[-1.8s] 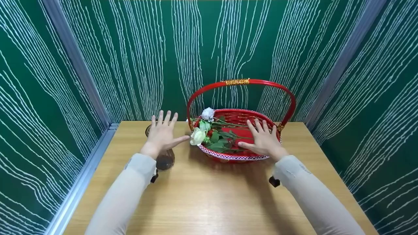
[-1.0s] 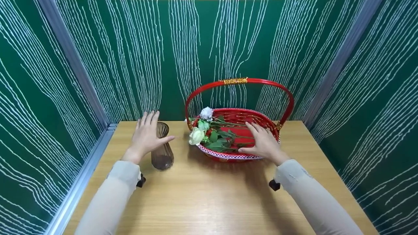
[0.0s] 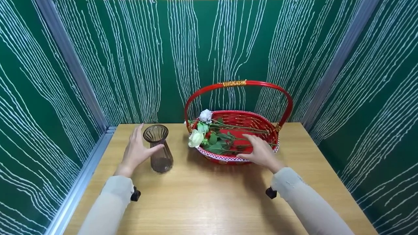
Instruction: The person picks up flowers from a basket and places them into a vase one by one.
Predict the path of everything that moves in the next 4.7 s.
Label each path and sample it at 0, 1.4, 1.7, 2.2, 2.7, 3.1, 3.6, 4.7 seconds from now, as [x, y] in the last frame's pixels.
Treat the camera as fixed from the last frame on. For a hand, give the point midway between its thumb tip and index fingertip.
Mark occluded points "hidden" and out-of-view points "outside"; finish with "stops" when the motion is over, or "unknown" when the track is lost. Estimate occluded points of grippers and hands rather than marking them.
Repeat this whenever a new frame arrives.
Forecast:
smoky glass vase: [159, 149] [159, 149] [158, 148] [158, 148] [158, 149] [164, 152] [171, 155] [196, 166]
left hand: [161, 133] [164, 151] [166, 152] [168, 151] [169, 151] [174, 155] [181, 161] [205, 171]
right hand: [248, 144] [246, 156] stops

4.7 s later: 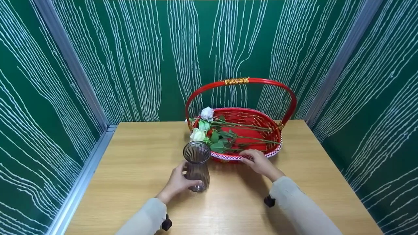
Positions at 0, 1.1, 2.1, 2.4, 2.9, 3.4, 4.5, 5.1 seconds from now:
smoky glass vase: [197, 168] [209, 176] stops
left hand: [206, 170] [218, 176] stops
right hand: [248, 156] [248, 156] [249, 142] [248, 142] [244, 145] [243, 147] [244, 148] [243, 142]

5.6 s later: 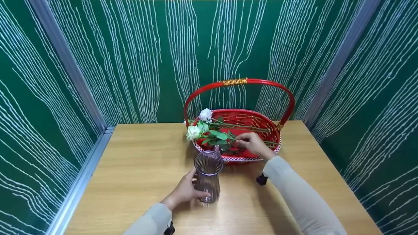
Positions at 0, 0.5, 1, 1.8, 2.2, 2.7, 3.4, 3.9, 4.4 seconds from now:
cream white rose: [218, 136] [217, 136] [215, 131] [218, 120] [227, 114] [241, 115] [261, 113] [273, 112] [269, 113]
right hand: [244, 140] [242, 141] [242, 137] [239, 138] [241, 139] [244, 139] [259, 127] [269, 120] [263, 122]

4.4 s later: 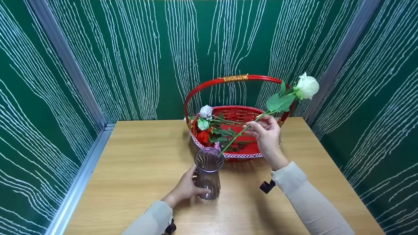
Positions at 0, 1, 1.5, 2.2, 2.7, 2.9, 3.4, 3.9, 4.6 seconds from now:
cream white rose: [270, 110] [247, 113] [233, 114] [214, 126] [213, 133] [207, 136] stops
right hand: [263, 119] [242, 127] [233, 130] [224, 144] [223, 147] [225, 145] [234, 139] [240, 134] [251, 131]

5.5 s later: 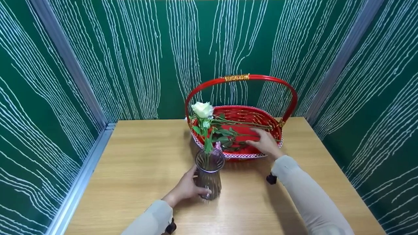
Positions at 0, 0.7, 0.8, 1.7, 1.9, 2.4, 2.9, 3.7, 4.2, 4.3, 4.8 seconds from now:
red rose: [227, 133] [227, 133] [227, 133] [230, 132] [232, 130] [233, 128] [235, 125] [234, 123] [232, 121] [232, 121] [240, 114]

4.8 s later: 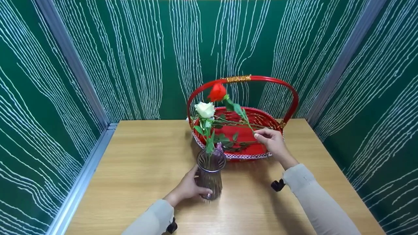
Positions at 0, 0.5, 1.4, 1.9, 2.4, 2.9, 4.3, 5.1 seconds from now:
red rose: [242, 114] [253, 111] [269, 111] [274, 111] [264, 111] [254, 113] [216, 140] [220, 141]
right hand: [262, 132] [258, 138] [261, 131] [264, 126] [256, 126] [249, 129] [228, 145] [243, 144]

